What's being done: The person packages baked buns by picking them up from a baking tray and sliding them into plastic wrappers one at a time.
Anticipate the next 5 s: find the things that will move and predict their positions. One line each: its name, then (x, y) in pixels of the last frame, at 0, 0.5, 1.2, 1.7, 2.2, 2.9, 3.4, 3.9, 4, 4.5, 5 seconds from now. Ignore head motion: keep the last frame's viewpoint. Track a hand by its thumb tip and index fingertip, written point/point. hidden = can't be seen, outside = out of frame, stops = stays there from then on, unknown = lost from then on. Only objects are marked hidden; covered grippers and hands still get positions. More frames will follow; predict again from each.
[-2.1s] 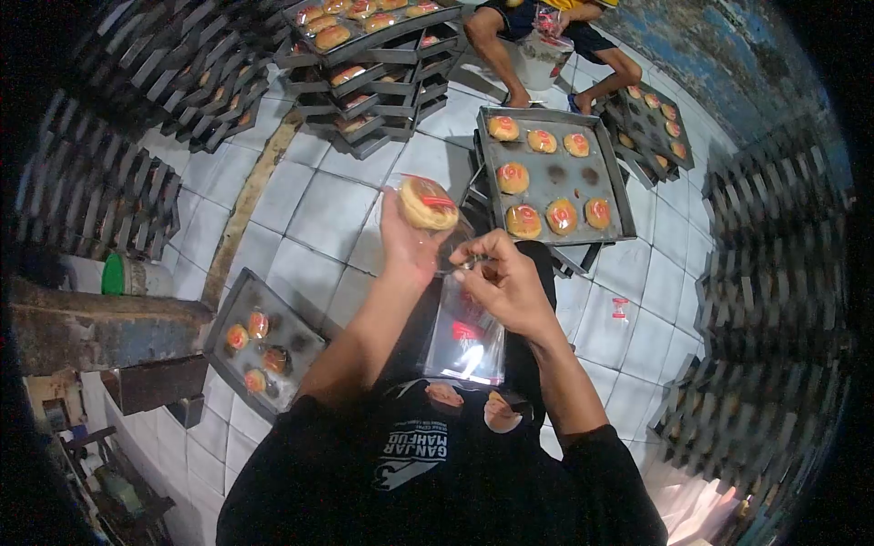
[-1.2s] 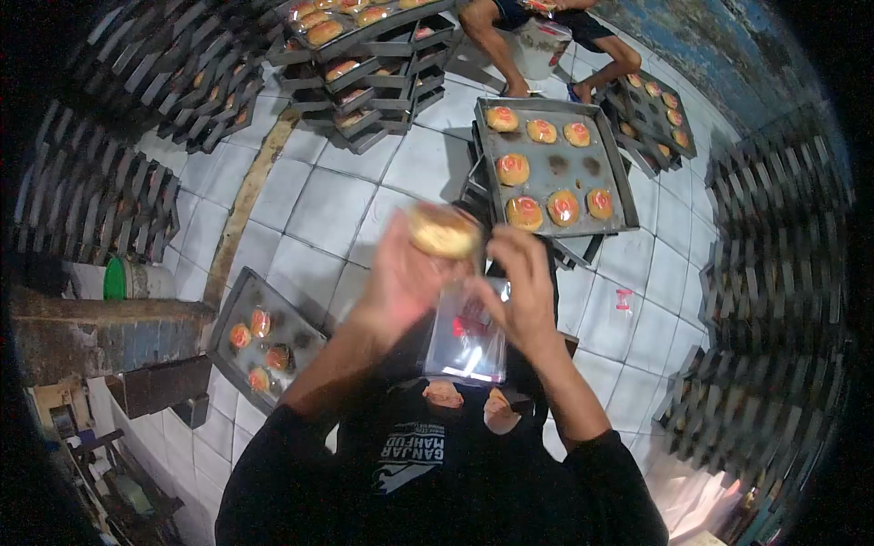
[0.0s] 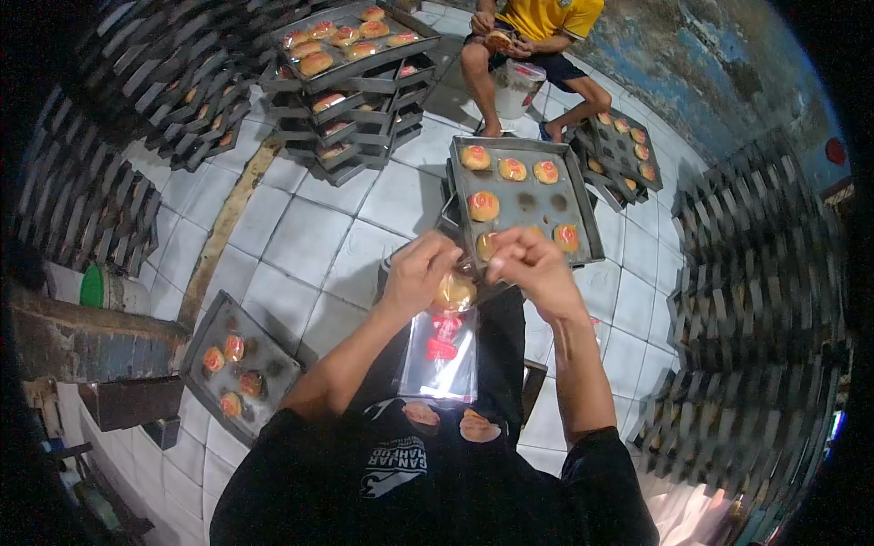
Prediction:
round golden bun: (455, 289) (445, 284) (445, 269) (538, 197) (538, 197) hidden hidden hidden hidden hidden hidden
clear wrapper with red print: (457, 284) (448, 278) (445, 272) (538, 197) (538, 197) hidden hidden hidden hidden hidden hidden
round golden bun: hidden hidden hidden hidden hidden (531, 264) (512, 247) (436, 260) (419, 260) (429, 224) (427, 233)
clear wrapper with red print: hidden hidden hidden (449, 336) (449, 241) (417, 213) (426, 192) (436, 229) (411, 228) (430, 228) (428, 241)
left hand: (449, 248)/(446, 248) (418, 234)/(425, 245) (403, 259)/(407, 264) (423, 336)/(443, 317) (435, 272)/(438, 278) (429, 242)/(429, 254) (436, 214)/(440, 219) (436, 240)/(459, 234) (414, 247)/(432, 236) (395, 211)/(439, 210) (386, 216)/(434, 218)
right hand: (509, 246)/(498, 242) (489, 268)/(487, 268) (474, 286)/(458, 293) (477, 330)/(490, 298) (536, 364)/(541, 361) (540, 240)/(550, 249) (533, 243)/(542, 223) (446, 298)/(447, 262) (426, 304)/(422, 264) (442, 287)/(439, 265) (414, 304)/(432, 305)

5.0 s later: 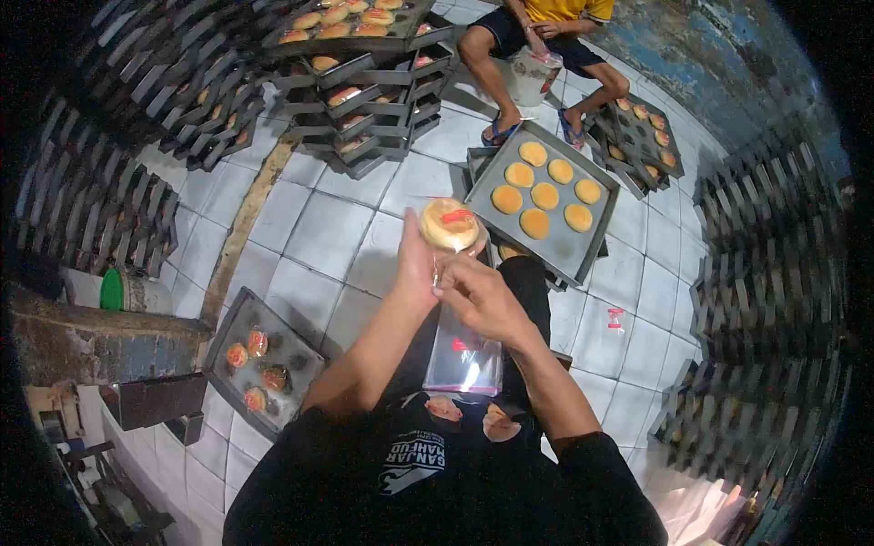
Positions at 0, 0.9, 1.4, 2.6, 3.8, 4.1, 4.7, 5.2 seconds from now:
round golden bun: (449, 224) (463, 278) (483, 257) (572, 245) stops
clear wrapper with red print: (451, 232) (464, 267) (483, 257) (572, 245) stops
round golden bun: (535, 222) (535, 222) (535, 222) (534, 226) (504, 268) (453, 239) (458, 219) (414, 217)
clear wrapper with red print: hidden hidden (469, 336) (443, 233) (484, 218) (445, 227) (459, 227) (420, 225)
left hand: (408, 208)/(457, 209) (431, 215)/(438, 229) (448, 249)/(452, 244) (454, 238)/(457, 248) (488, 228)/(504, 231) (448, 252)/(456, 237) (413, 200)/(458, 195) (378, 205)/(413, 195)
right hand: (439, 297)/(457, 298) (502, 215)/(502, 241) (515, 276)/(504, 282) (549, 223)/(552, 229) (505, 291)/(515, 271) (458, 286)/(447, 249) (438, 344)/(446, 337) (446, 358)/(470, 349)

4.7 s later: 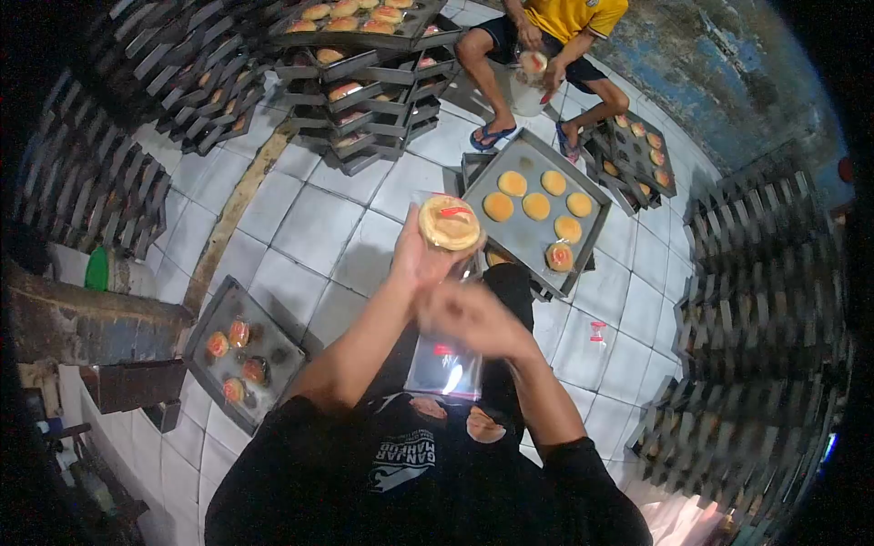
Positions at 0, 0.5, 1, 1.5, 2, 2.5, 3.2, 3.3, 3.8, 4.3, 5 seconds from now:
round golden bun: (449, 222) (405, 217) (407, 222) (443, 271) (450, 274) (491, 250) (530, 246) stops
clear wrapper with red print: (449, 231) (410, 226) (412, 233) (444, 274) (452, 261) (491, 252) (530, 246) stops
round golden bun: (498, 206) (498, 206) (498, 206) (498, 206) (498, 206) (498, 206) (498, 206) (498, 206) (493, 208) (492, 243) (439, 230)
clear wrapper with red print: hidden hidden hidden hidden hidden (454, 333) (463, 318) (434, 246) (412, 236) (423, 205) (437, 222)
left hand: (407, 201)/(452, 199) (372, 203)/(407, 195) (374, 211)/(415, 204) (416, 237)/(448, 243) (414, 207)/(421, 227) (448, 243)/(449, 230) (437, 323)/(443, 321) (429, 264)/(439, 272) (427, 230)/(430, 237) (422, 205)/(431, 210) (437, 242)/(447, 230)
right hand: (424, 347)/(432, 340) (433, 362)/(457, 354) (449, 288)/(467, 294) (455, 301)/(464, 287) (500, 221)/(499, 244) (518, 271)/(513, 284) (545, 276)/(545, 275) (538, 246)/(543, 245) (487, 201)/(505, 197) (496, 247)/(506, 217) (456, 277)/(445, 240)

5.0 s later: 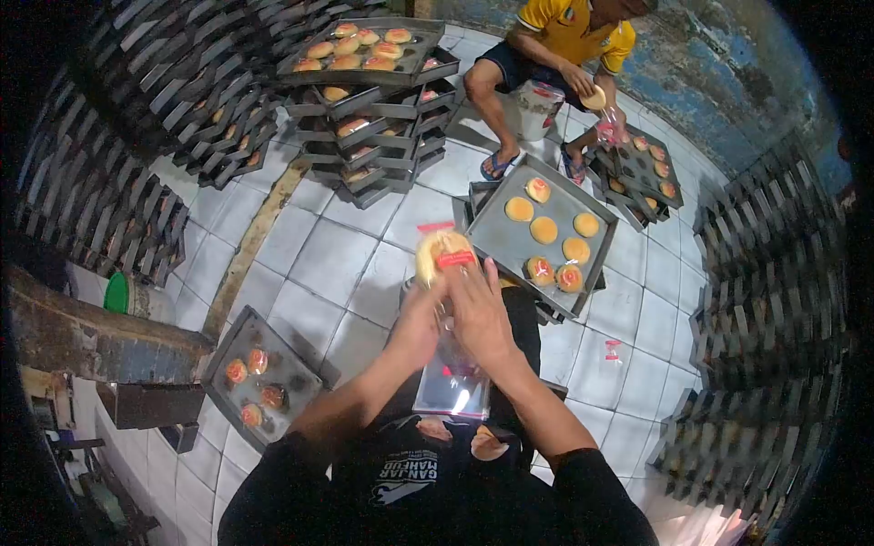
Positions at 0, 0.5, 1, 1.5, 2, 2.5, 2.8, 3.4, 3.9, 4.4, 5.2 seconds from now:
round golden bun: (445, 258) (453, 252) (412, 253) (461, 304) (442, 308) (499, 236) stops
clear wrapper with red print: (444, 251) (455, 259) (417, 261) (461, 293) (442, 309) (499, 236) stops
round golden bun: (544, 229) (544, 229) (544, 229) (544, 229) (544, 229) (544, 229) (544, 229) (542, 231) (530, 231) (499, 288) (450, 240)
clear wrapper with red print: hidden hidden hidden hidden hidden (457, 356) (466, 354) (448, 260) (437, 237) (469, 242) (451, 247)
left hand: (437, 269)/(448, 258) (408, 232)/(450, 230) (390, 245)/(420, 240) (429, 258)/(441, 262) (406, 296)/(410, 308) (443, 338)/(450, 316) (452, 367)/(465, 350) (442, 267)/(442, 272) (437, 240)/(445, 246) (466, 241)/(481, 245) (419, 230)/(450, 225)
right hand: (457, 301)/(445, 267) (438, 341)/(445, 336) (451, 359)/(455, 351) (477, 269)/(479, 280) (471, 312)/(466, 326) (504, 312)/(513, 290) (500, 364)/(502, 349) (548, 227)/(553, 231) (531, 225)/(535, 222) (500, 304)/(508, 284) (454, 297)/(455, 284)

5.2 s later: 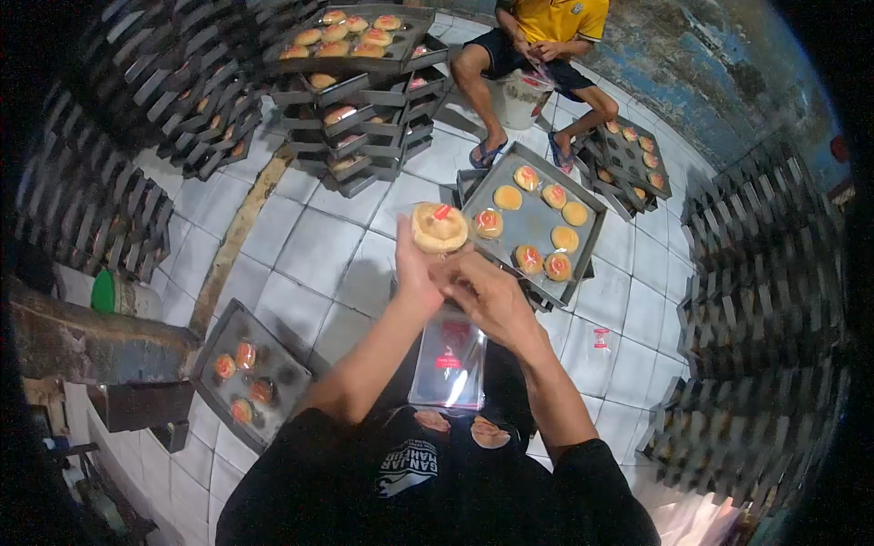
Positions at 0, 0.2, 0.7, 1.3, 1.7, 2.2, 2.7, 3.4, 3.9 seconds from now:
round golden bun: (440, 228) (431, 229) (392, 241) (452, 301) (433, 298) (537, 227) stops
clear wrapper with red print: (441, 235) (436, 237) (397, 251) (453, 288) (433, 298) (537, 227) stops
clear wrapper with red print: hidden hidden hidden hidden hidden (456, 343) (472, 331) (430, 237) (449, 213)
left hand: (411, 218)/(442, 212) (392, 214)/(431, 207) (376, 229)/(411, 225) (427, 237)/(435, 250) (399, 278)/(400, 293) (445, 320)/(450, 294) (443, 348)/(447, 344) (430, 262)/(423, 270) (438, 231)/(447, 238)
right hand: (449, 286)/(450, 273) (435, 376)/(446, 369) (461, 351)/(468, 334) (476, 253)/(482, 263) (469, 303)/(465, 316) (527, 290)/(538, 274) (534, 318)/(532, 316) (558, 231)/(572, 234) (582, 234)/(575, 221)

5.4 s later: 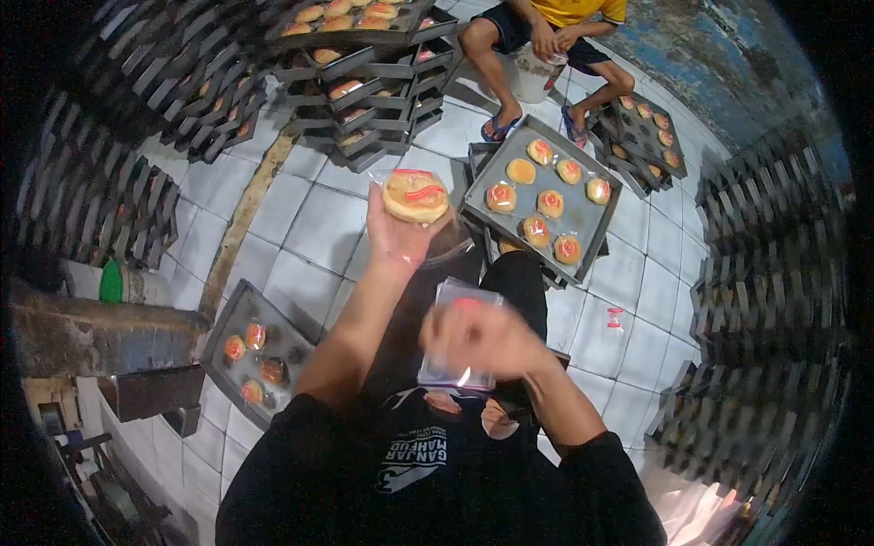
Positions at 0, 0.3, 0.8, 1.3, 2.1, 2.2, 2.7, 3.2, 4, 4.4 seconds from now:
round golden bun: (415, 197) (428, 213) (467, 261) (449, 260) (579, 211) stops
clear wrapper with red print: (421, 206) (431, 220) (467, 253) (449, 261) (579, 211) stops
round golden bun: (508, 246) (508, 246) (508, 246) (508, 246) (508, 246) (508, 246) (508, 246) (513, 242) (504, 276) (441, 263)
clear wrapper with red print: hidden hidden hidden (460, 330) (472, 325) (474, 325) (445, 204) (437, 218) (482, 209) (424, 218)
left hand: (399, 190)/(435, 182) (399, 195)/(434, 192) (439, 214)/(454, 216) (406, 252)/(413, 261) (444, 329)/(455, 313) (451, 337)/(462, 322) (444, 231)/(451, 239) (451, 234)/(453, 242) (477, 209)/(484, 215) (429, 229)/(452, 229)
right hand: (443, 328)/(457, 327) (454, 330)/(473, 321) (496, 229)/(496, 229) (489, 259)/(488, 281) (499, 327)/(506, 291) (499, 342)/(505, 311) (559, 265)/(548, 262) (514, 237)/(525, 240) (503, 305)/(516, 280) (446, 302)/(443, 257)

